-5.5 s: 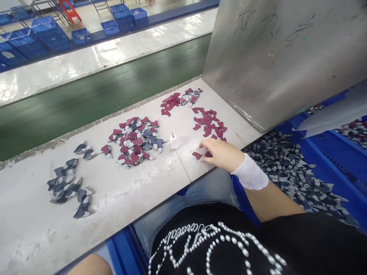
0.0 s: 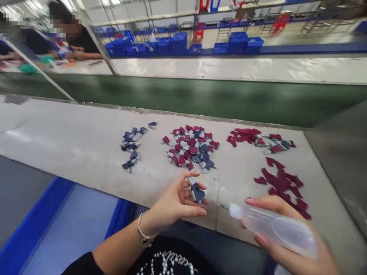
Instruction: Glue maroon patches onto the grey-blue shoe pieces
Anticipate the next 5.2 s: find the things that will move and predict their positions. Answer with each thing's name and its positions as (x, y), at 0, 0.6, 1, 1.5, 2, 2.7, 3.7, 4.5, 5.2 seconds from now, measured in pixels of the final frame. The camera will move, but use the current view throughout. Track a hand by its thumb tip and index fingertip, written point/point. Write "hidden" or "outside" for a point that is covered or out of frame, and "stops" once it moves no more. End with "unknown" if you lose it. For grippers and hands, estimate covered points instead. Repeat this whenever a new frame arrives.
clear plastic glue bottle: (272, 228) (254, 238) (253, 238) (251, 237) (251, 244) (255, 252) (259, 258) (262, 249) (257, 197)
grey-blue shoe piece: (197, 192) (203, 212) (204, 212) (202, 210) (203, 209) (204, 210) (203, 206) (202, 207) (193, 207)
left hand: (207, 212)/(199, 177) (215, 227)/(205, 201) (216, 227)/(205, 200) (212, 223)/(204, 198) (211, 224)/(205, 199) (209, 222)/(205, 198) (211, 218)/(204, 195) (209, 217)/(202, 198) (210, 240)/(190, 201)
right hand: (249, 229)/(250, 211) (222, 229)/(232, 216) (219, 224)/(231, 215) (216, 225)/(229, 219) (214, 232)/(231, 229) (215, 237)/(239, 242) (215, 241)/(240, 245) (222, 235)/(242, 240) (244, 206)/(248, 182)

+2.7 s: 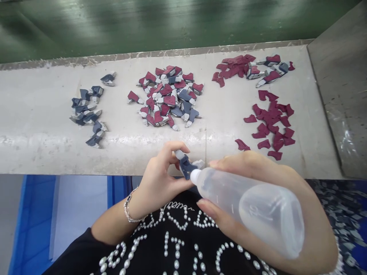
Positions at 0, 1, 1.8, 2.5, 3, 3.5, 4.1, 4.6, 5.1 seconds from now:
clear plastic glue bottle: (250, 208) (256, 213) (260, 201) (251, 136) (217, 131) stops
grey-blue shoe piece: (188, 166) (186, 163) (185, 164) (175, 166) (188, 163) (193, 163) (188, 161) (187, 156) (192, 157)
maroon patch: (242, 144) (242, 144) (242, 144) (242, 144) (242, 144) (239, 137) (229, 149) (229, 151) (219, 158)
left hand: (195, 175)/(187, 154) (196, 171)/(185, 151) (194, 170)/(183, 155) (196, 192)/(171, 162) (194, 173)/(185, 161) (198, 170)/(191, 161) (193, 169)/(187, 159) (193, 163)/(184, 154) (198, 164)/(189, 157)
right hand: (197, 200)/(228, 199) (198, 204)/(230, 202) (207, 194)/(233, 195) (233, 151)/(239, 121) (220, 144)/(224, 117) (237, 141)/(241, 140) (225, 150)/(233, 147) (223, 154)/(231, 151) (220, 157)/(225, 163)

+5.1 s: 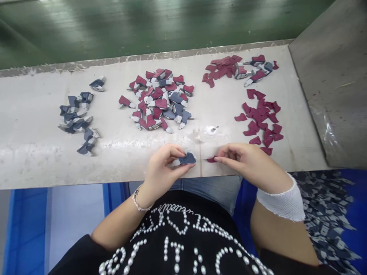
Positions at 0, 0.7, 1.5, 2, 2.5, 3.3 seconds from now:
grey-blue shoe piece: (186, 159) (189, 160) (189, 172) (187, 173) (189, 170) (186, 185)
maroon patch: (212, 160) (192, 163) (192, 177) (190, 178) (188, 175) hidden
left hand: (193, 165)/(184, 159) (198, 170)/(191, 163) (198, 186)/(189, 178) (196, 186)/(189, 179) (192, 179)/(190, 169) (194, 187)/(183, 189)
right hand: (215, 157)/(219, 162) (198, 159)/(204, 167) (194, 168)/(198, 174) (192, 167)/(194, 178) (193, 177)/(190, 179) (200, 187)/(194, 196)

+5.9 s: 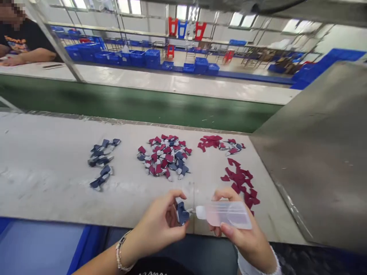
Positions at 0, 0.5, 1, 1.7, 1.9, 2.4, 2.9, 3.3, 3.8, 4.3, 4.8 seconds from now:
clear plastic glue bottle: (226, 215) (215, 226) (213, 228) (213, 231) (213, 232) (214, 240) (217, 238) (219, 246) (221, 249) (222, 252) (224, 252)
left hand: (187, 224)/(185, 200) (184, 227)/(179, 202) (187, 230)/(181, 205) (184, 226)/(181, 204) (182, 225)/(182, 203) (180, 229)/(181, 203) (180, 230)/(183, 203) (182, 227)/(183, 202) stops
right hand: (218, 222)/(214, 203) (195, 228)/(200, 212) (191, 224)/(199, 219) (189, 225)/(195, 218) (187, 225)/(194, 219) (186, 231)/(198, 230) (188, 234)/(201, 230) (188, 241)/(207, 236) (192, 243)/(207, 239) (193, 246)/(208, 241) (192, 245)/(203, 239)

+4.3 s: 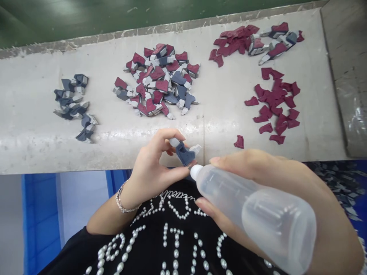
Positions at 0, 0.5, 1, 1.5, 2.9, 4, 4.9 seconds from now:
clear plastic glue bottle: (258, 214) (258, 210) (257, 212) (261, 195) hidden (211, 107) (211, 107)
grey-blue shoe piece: (185, 154) (186, 155) (184, 153) (183, 151) (170, 153) (190, 148) (189, 146)
maroon patch: (239, 141) (239, 141) (239, 141) (239, 141) (239, 141) (232, 140) (202, 154)
left hand: (190, 164)/(185, 143) (187, 166)/(189, 146) (189, 160)/(183, 141) (188, 158)/(183, 139) (189, 165)/(170, 147) (195, 156)/(190, 145) (192, 153)/(186, 144)
right hand: (203, 196)/(229, 197) (201, 192)/(220, 192) (205, 205)/(232, 204) (202, 193)/(204, 184) unknown

